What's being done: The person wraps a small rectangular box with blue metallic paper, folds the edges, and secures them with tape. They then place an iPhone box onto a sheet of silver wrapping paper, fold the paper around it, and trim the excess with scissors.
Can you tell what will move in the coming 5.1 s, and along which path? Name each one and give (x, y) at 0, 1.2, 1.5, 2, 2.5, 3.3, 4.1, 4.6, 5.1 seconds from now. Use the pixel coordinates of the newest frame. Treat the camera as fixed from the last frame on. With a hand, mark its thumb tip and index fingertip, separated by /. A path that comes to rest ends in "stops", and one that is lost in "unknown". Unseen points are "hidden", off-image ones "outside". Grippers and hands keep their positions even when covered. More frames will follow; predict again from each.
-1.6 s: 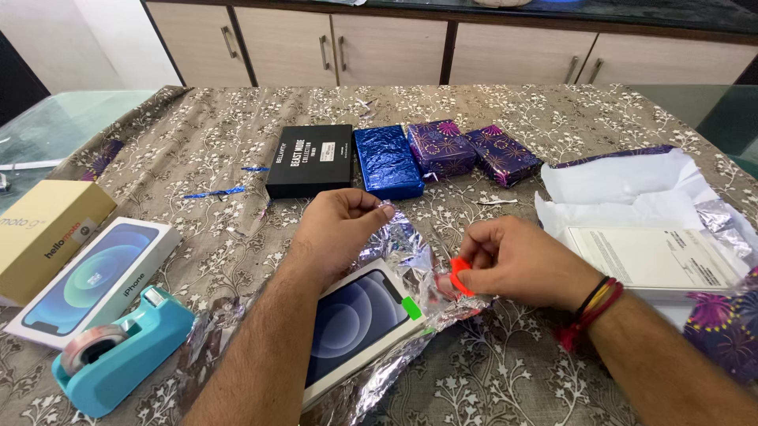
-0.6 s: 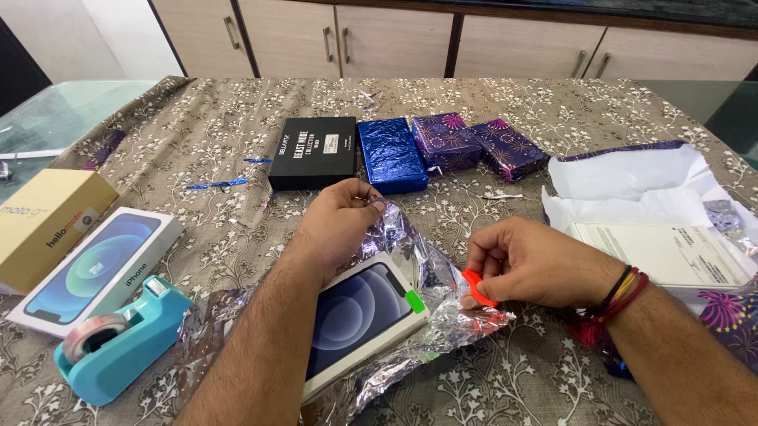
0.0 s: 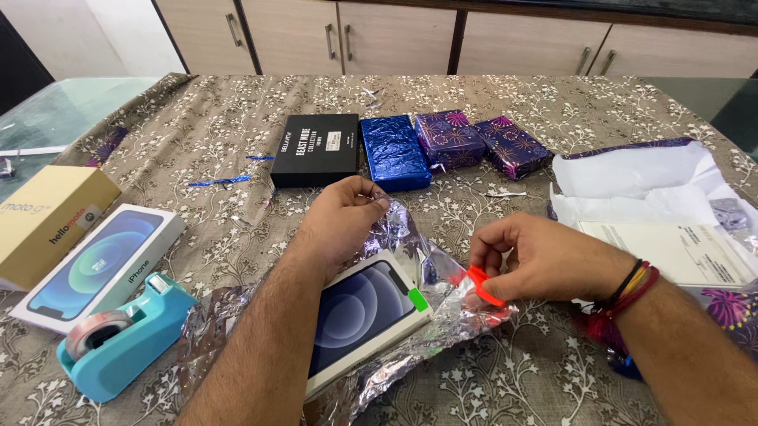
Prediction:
orange-handled scissors: (478, 283) (496, 283) (500, 274) (487, 262) (487, 280) (478, 273) (473, 270) stops
left hand: (387, 201)/(387, 202) (406, 234)/(403, 223) (405, 234)/(401, 224) (402, 230)/(402, 209) stops
right hand: (468, 302)/(474, 282) (491, 303)/(494, 286) (497, 286)/(497, 280) (478, 278)/(481, 263) (481, 302)/(488, 283) (469, 292)/(470, 272) (469, 281)/(466, 270) (464, 284)/(468, 271) (464, 277)/(466, 272)

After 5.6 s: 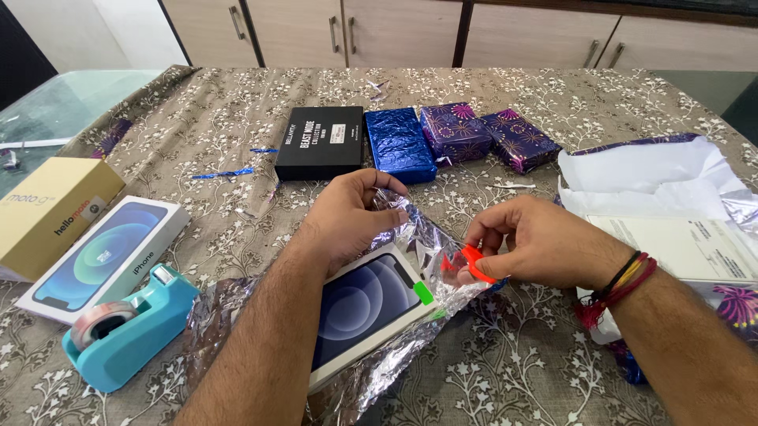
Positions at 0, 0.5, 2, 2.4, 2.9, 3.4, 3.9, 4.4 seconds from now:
orange-handled scissors: (473, 260) (468, 258) (457, 251) (452, 247) (449, 244) stops
left hand: (407, 219)/(404, 199) (407, 219)/(403, 198) (406, 218)/(404, 198) (408, 220)/(402, 196) (408, 222)/(400, 195) (409, 226)/(400, 190) (412, 231)/(400, 191) (416, 238)/(401, 192)
right hand: (460, 275)/(472, 268) (454, 277)/(460, 266) (446, 274)/(452, 253) (448, 270)/(449, 253) (447, 259)/(444, 247) (447, 262)/(444, 244) (444, 264)/(443, 247) (439, 264)/(435, 246)

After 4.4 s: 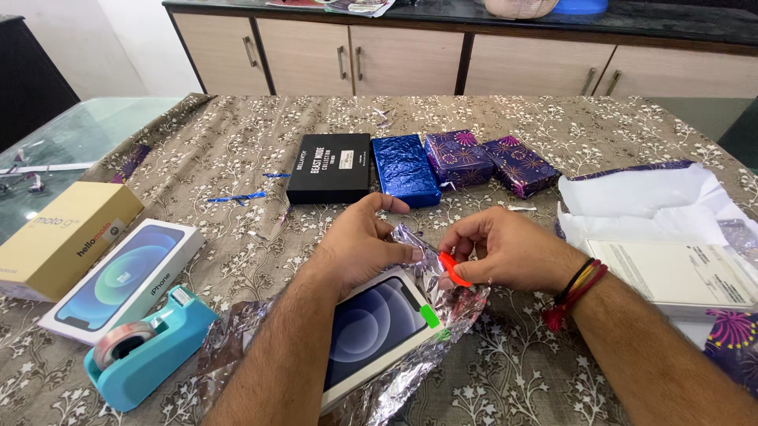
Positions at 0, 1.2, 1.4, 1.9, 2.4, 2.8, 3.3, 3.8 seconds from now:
orange-handled scissors: (448, 265) (463, 236) (452, 230) (449, 227) (447, 230) (473, 208) (449, 251) (480, 284)
silver and blue foil wrapping sheet: (405, 324) (399, 319) (399, 319) (399, 319) (399, 319) (399, 319) (393, 325) (351, 352)
iPhone box with dark phone picture and green tab: (367, 334) (367, 334) (367, 334) (367, 334) (367, 334) (367, 334) (357, 346) (354, 362)
left hand: (421, 259)/(406, 214) (373, 202)/(372, 192) (392, 205)/(394, 204) (392, 198)/(403, 185) (394, 210)/(401, 211) (322, 200)/(323, 181) (349, 179)/(339, 178) (271, 390)/(279, 361)
right hand: (443, 285)/(439, 268) (455, 243)/(470, 224) (455, 247)/(466, 216) (449, 247)/(452, 209) (452, 251)/(451, 217) (475, 220)/(491, 196) (447, 264)/(453, 249) (476, 299)/(456, 269)

